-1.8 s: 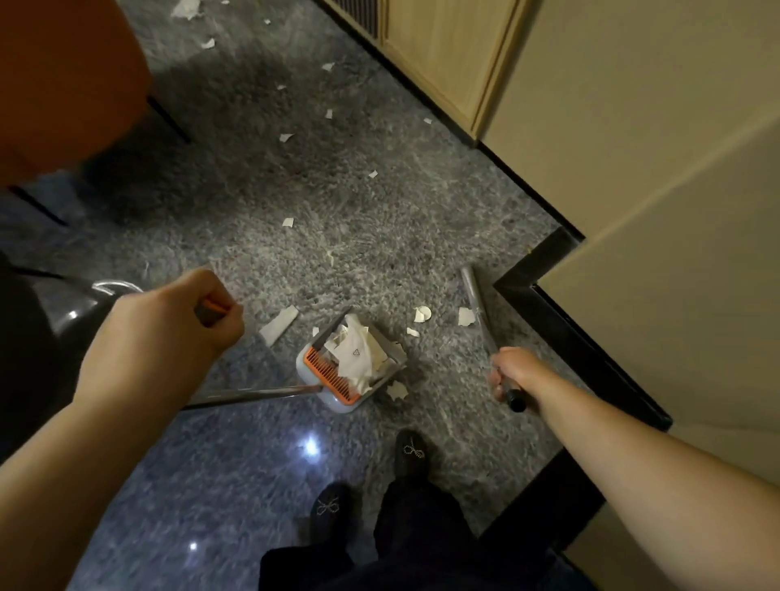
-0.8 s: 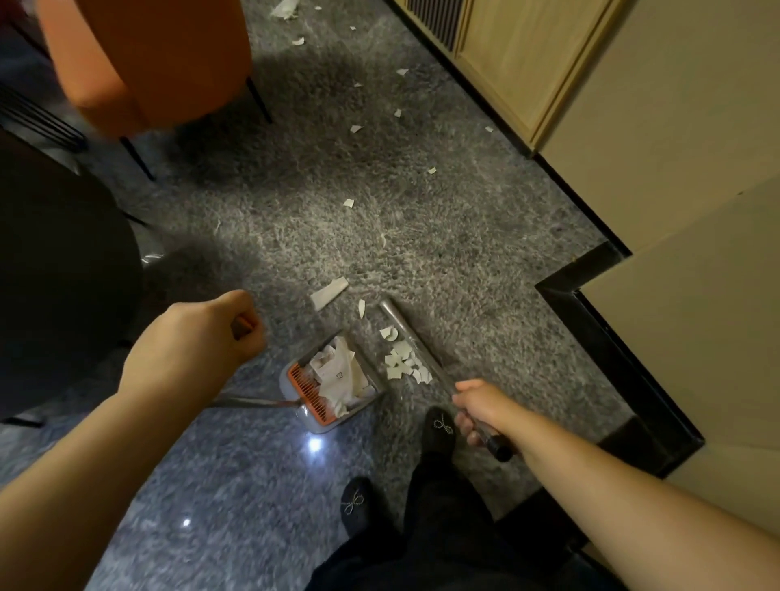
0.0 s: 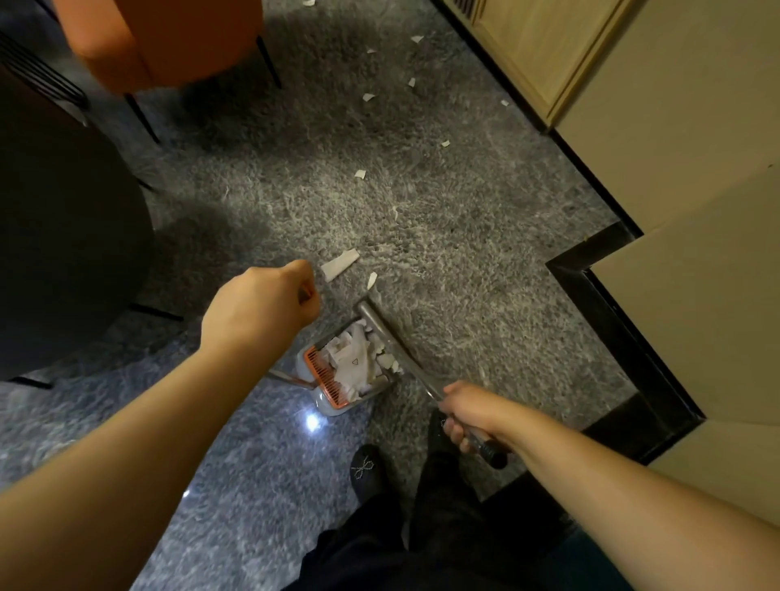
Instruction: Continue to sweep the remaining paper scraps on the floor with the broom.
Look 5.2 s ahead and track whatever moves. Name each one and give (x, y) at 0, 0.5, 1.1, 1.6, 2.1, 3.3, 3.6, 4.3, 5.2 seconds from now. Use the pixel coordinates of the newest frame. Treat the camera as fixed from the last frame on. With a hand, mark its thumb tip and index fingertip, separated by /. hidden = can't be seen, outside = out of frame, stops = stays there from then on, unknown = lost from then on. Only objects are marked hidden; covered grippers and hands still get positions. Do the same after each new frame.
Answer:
broom with metal handle: (417, 372) (393, 395) (388, 326) (396, 237) (380, 207) (348, 173) (377, 130) (416, 47) (399, 41)
gray and orange long-handled dustpan: (344, 368) (325, 390) (280, 355) (271, 279) (278, 229) (269, 131) (304, 78) (342, 7) outside
pile of waste paper: (352, 359) (330, 388) (283, 345) (275, 270) (281, 222) (273, 124) (309, 74) (346, 3) outside
left hand: (317, 291)/(304, 294) (287, 319)/(274, 322) (159, 333)/(152, 339) (186, 222)/(175, 224) (190, 186)/(180, 185) (181, 106)/(177, 109) (216, 47)/(211, 51) outside outside
right hand: (447, 404)/(437, 391) (426, 424)/(419, 413) (424, 349)/(417, 335) (426, 247)/(420, 243) (409, 216)/(404, 220) (379, 188)/(373, 185) (404, 137)/(401, 139) (435, 44)/(431, 53) (428, 43)/(417, 46)

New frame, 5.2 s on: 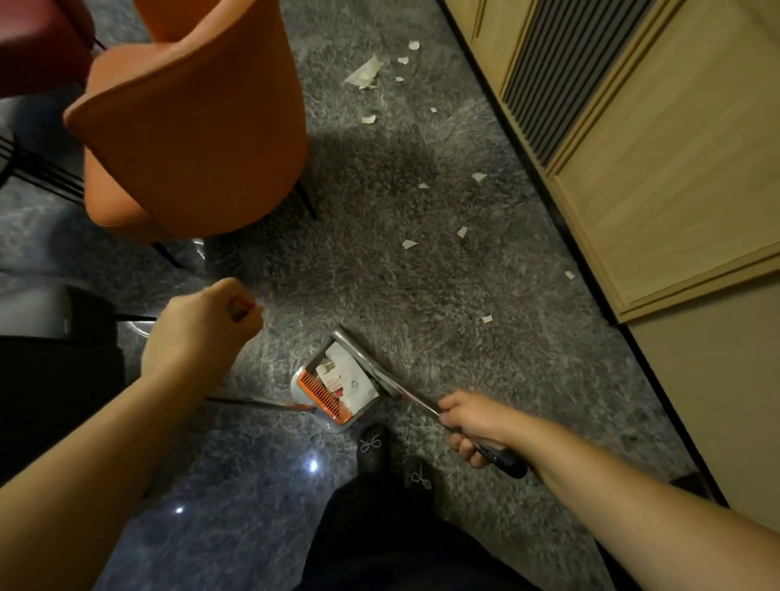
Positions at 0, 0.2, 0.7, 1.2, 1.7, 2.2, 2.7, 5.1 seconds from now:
broom with metal handle: (408, 395) (421, 390) (467, 330) (506, 339) (506, 295) (484, 178) (515, 156) (541, 146)
gray and orange long-handled dustpan: (334, 385) (343, 368) (380, 285) (396, 264) (398, 224) (416, 122) (440, 59) hidden
pile of waste paper: (346, 377) (354, 361) (391, 277) (405, 258) (405, 217) (422, 116) (447, 55) hidden
left hand: (262, 306)/(250, 307) (248, 306)/(240, 307) (280, 252)/(272, 261) (301, 202)/(295, 208) (312, 166)/(304, 161) (331, 88)/(321, 86) (381, 17)/(376, 14) unknown
right hand: (446, 418)/(432, 405) (456, 417)/(445, 404) (488, 364)/(487, 348) (521, 374)/(522, 360) (511, 320)/(509, 314) (496, 189)/(493, 189) (528, 170)/(529, 172) (544, 161)/(540, 165)

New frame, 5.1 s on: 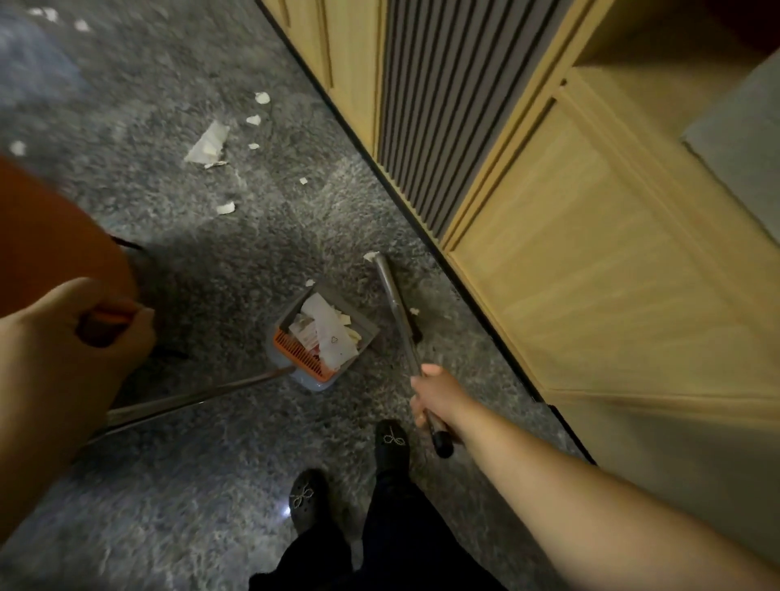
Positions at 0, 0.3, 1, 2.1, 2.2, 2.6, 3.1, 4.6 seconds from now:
broom with metal handle: (408, 346) (371, 307) (307, 435) (297, 254) (303, 243) (350, 232) (299, 226) (277, 264)
gray and orange long-handled dustpan: hidden (257, 340) (110, 504) (120, 322) (136, 292) (179, 211) (159, 156) (162, 162)
pile of waste paper: hidden (266, 330) (121, 489) (126, 311) (143, 281) (188, 202) (168, 151) (171, 160)
right hand: (415, 377)/(413, 369) (384, 343)/(386, 325) (338, 465)/(334, 438) (323, 272)/(321, 260) (333, 261)/(329, 249) (362, 254)/(366, 245) (302, 253)/(298, 255) (239, 281)/(268, 279)

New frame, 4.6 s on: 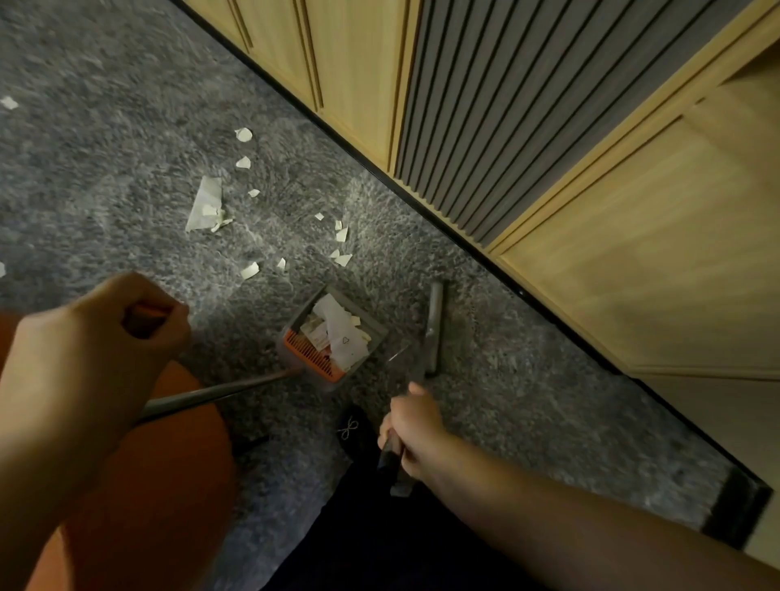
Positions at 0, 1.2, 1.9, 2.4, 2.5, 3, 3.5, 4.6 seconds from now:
broom with metal handle: (418, 369) (359, 184) (305, 125) (295, 148) (289, 166) (278, 206) (272, 166) (148, 122)
gray and orange long-handled dustpan: (329, 338) (259, 188) (224, 148) (197, 171) (186, 175) (168, 202) (168, 199) (120, 183)
pile of waste paper: (338, 331) (264, 179) (224, 140) (198, 162) (188, 167) (169, 193) (170, 189) (114, 175)
left hand: (172, 301)/(152, 305) (149, 206)/(126, 198) (124, 172)/(116, 178) (91, 164)/(80, 174) (89, 167)/(78, 177) (69, 153)/(59, 165) (75, 196)/(69, 208) (10, 232)/(9, 245)
right hand: (395, 406)/(408, 383) (387, 205)/(381, 203) (343, 136)/(335, 139) (320, 147)/(319, 151) (319, 162)/(317, 164) (316, 194)/(310, 198) (307, 156)/(301, 158) (181, 100)/(176, 106)

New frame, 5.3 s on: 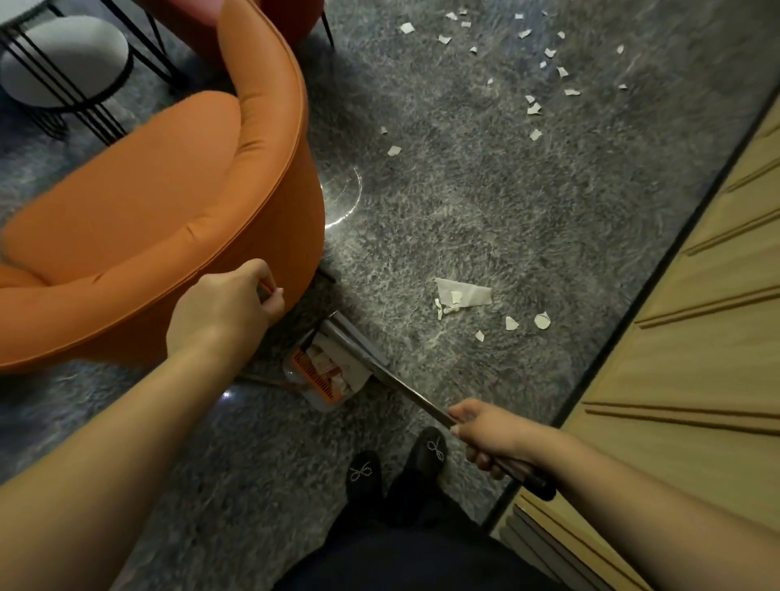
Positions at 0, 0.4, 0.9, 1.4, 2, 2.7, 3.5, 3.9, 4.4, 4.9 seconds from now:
broom with metal handle: (412, 395) (433, 398) (536, 340) (629, 317) (558, 300) (469, 282) (429, 347) (482, 330) (553, 226) (581, 92)
gray and orange long-handled dustpan: (327, 366) (339, 373) (434, 310) (470, 265) (446, 266) (393, 275) (368, 311) (433, 285) (535, 147) outside
pile of waste paper: (335, 361) (349, 369) (441, 307) (478, 260) (454, 261) (399, 269) (377, 305) (443, 280) (545, 143) outside
large triangular paper scrap: (462, 294) (462, 294) (462, 294) (462, 294) (462, 294) (417, 294) hidden hidden hidden hidden
left hand: (283, 283)/(271, 286) (284, 307)/(275, 312) (390, 225)/(380, 226) (411, 187)/(425, 175) (374, 192)/(366, 185) (342, 195)/(329, 198) (341, 223)/(334, 224) (393, 205)/(387, 208) (503, 71)/(495, 73) outside
right hand: (454, 425)/(444, 413) (467, 437)/(461, 421) (559, 381)/(555, 366) (646, 349)/(633, 344) (574, 329)/(570, 322) (493, 306)/(485, 300) (452, 375)/(443, 366) (504, 364)/(495, 350) (580, 256)/(570, 249) (609, 105)/(596, 106)

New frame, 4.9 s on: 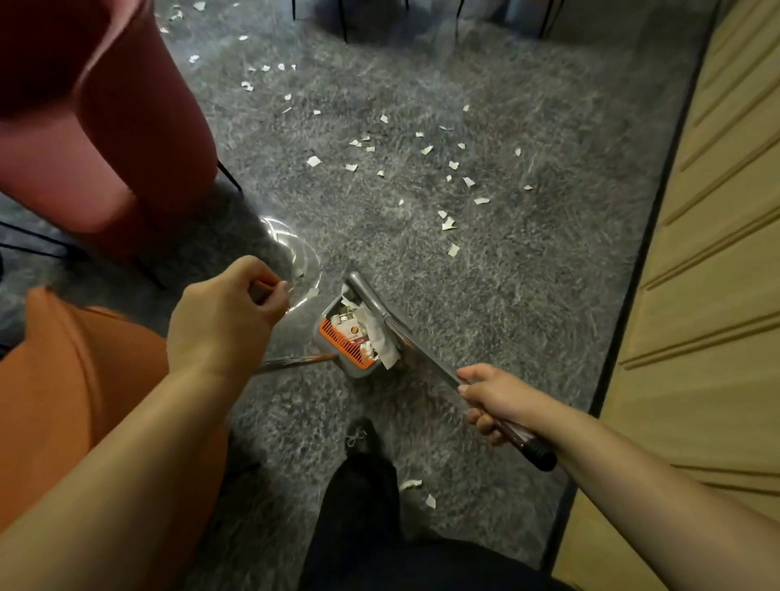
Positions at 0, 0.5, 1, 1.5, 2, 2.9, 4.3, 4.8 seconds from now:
broom with metal handle: (431, 362) (391, 209) (366, 85) (300, 4) outside outside outside outside
gray and orange long-handled dustpan: (352, 334) (323, 150) (307, 21) outside outside outside outside outside
pile of waste paper: (363, 329) (330, 146) (312, 18) outside outside outside outside outside
left hand: (285, 280)/(277, 285) (273, 99)/(268, 103) outside outside outside outside outside outside
right hand: (461, 386)/(452, 370) (414, 226)/(409, 219) (385, 89)/(380, 92) (316, 4)/(313, 10) outside outside outside outside

